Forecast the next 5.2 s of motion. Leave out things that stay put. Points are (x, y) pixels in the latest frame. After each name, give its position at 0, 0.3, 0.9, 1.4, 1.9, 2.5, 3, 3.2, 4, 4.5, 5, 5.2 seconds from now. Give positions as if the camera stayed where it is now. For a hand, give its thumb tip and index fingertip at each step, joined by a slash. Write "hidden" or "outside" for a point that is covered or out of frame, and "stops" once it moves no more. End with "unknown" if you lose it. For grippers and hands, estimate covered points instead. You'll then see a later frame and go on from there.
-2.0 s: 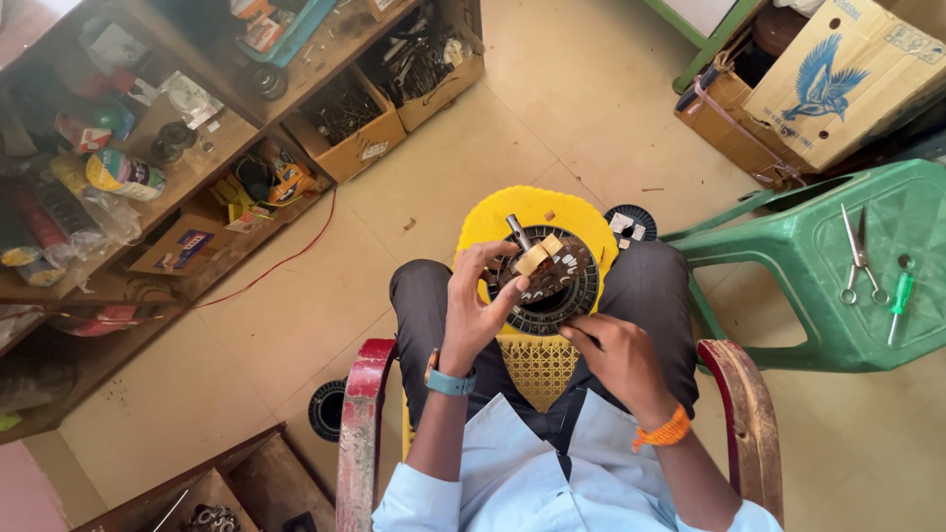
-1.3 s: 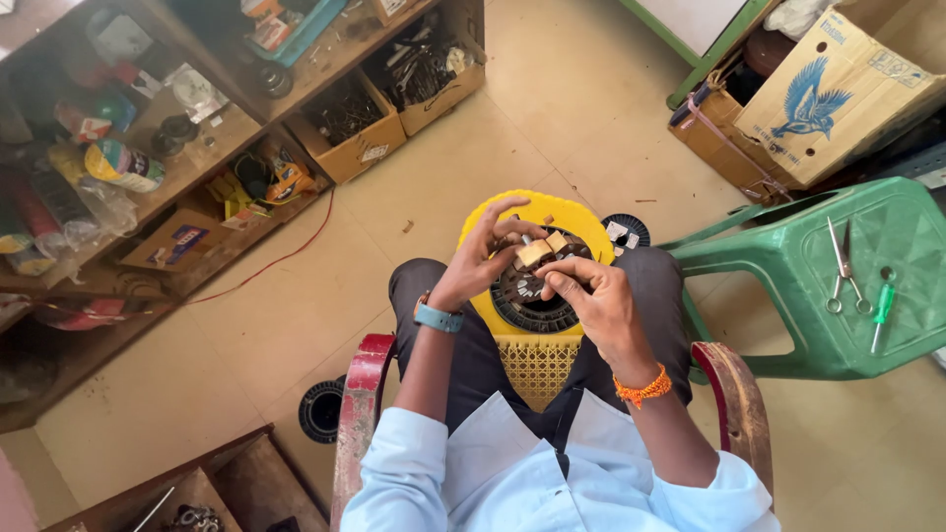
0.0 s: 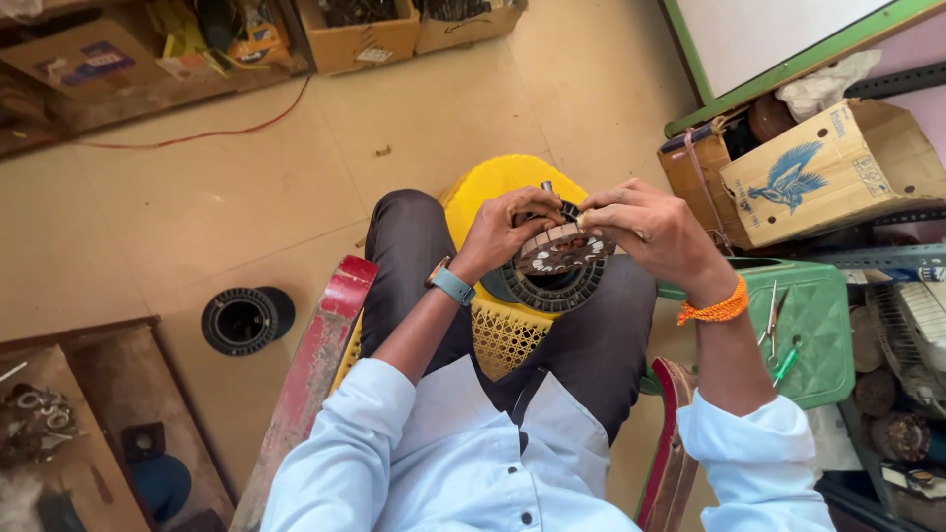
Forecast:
left hand: (553, 222)/(559, 202) (554, 221)/(556, 202) (554, 219)/(558, 199) (557, 218)/(562, 199) (560, 218)/(565, 197) (559, 216)/(564, 195) (558, 213)/(562, 194) (549, 214)/(559, 188) (564, 231)/(533, 177) (567, 235)/(534, 200) (576, 240)/(531, 189) (579, 240)/(531, 190)
right hand: (600, 234)/(587, 219) (587, 235)/(581, 222) (590, 234)/(568, 196) (584, 230)/(572, 203) (597, 227)/(588, 212) (590, 225)/(579, 203) (584, 229)/(572, 208) (586, 227)/(578, 204) (581, 227)/(583, 212) (576, 229)/(582, 218) (595, 229)/(595, 221) (597, 230)/(598, 220)

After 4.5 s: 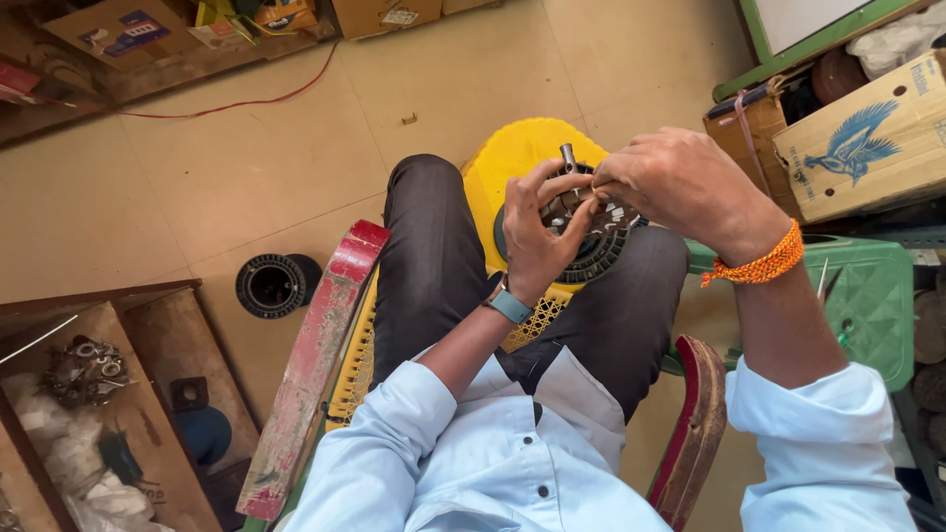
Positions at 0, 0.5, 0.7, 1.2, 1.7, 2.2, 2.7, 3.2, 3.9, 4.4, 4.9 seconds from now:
strip of tan paper tape: (599, 192) (603, 192) (605, 193) (601, 195) (607, 193) (613, 190) (618, 187) (643, 179) (658, 190) (646, 183) (611, 188)
left hand: (593, 202)/(557, 163) (603, 208)/(555, 151) (606, 207)/(555, 152) (601, 206)/(564, 173) (604, 205)/(563, 176) (600, 214)/(545, 143) (599, 209)/(550, 152) (609, 213)/(579, 169) (619, 229)/(602, 157) (618, 215)/(582, 152) (592, 224)/(579, 180)
right hand: (602, 195)/(609, 183) (623, 195)/(624, 186) (626, 196)/(628, 185) (616, 194)/(624, 188) (612, 198)/(618, 185) (602, 199)/(610, 187) (666, 185)/(667, 177) (619, 199)/(634, 205) (629, 202)/(636, 216) (685, 209)/(673, 214) (733, 247)/(715, 246)

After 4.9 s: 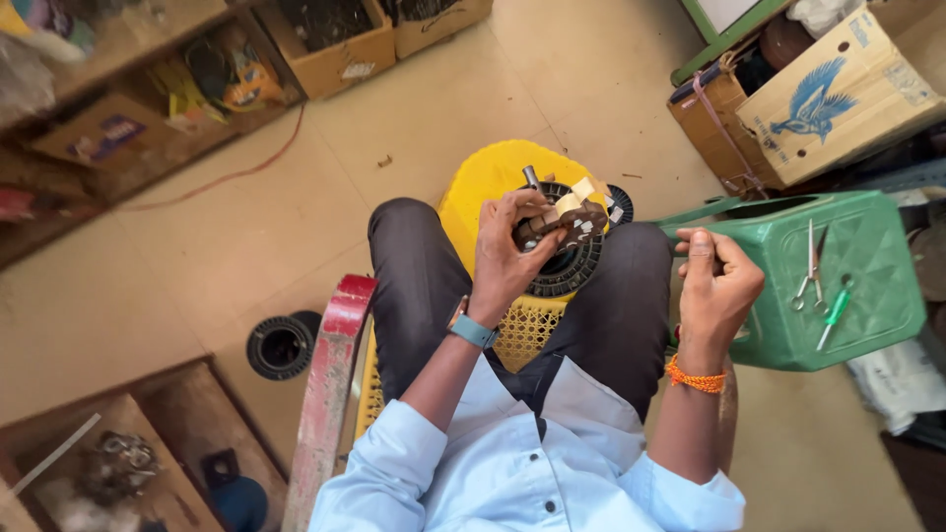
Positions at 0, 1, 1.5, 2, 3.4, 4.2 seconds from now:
left hand: (562, 234)/(540, 197) (535, 226)/(543, 193) (547, 228)/(566, 191) (549, 227)/(571, 183) (529, 219)/(522, 146) (528, 222)/(519, 146)
right hand: (700, 231)/(684, 233) (581, 211)/(572, 177) (587, 213)/(570, 176) (586, 219)/(588, 177) (588, 221)/(593, 209) (577, 203)/(585, 177)

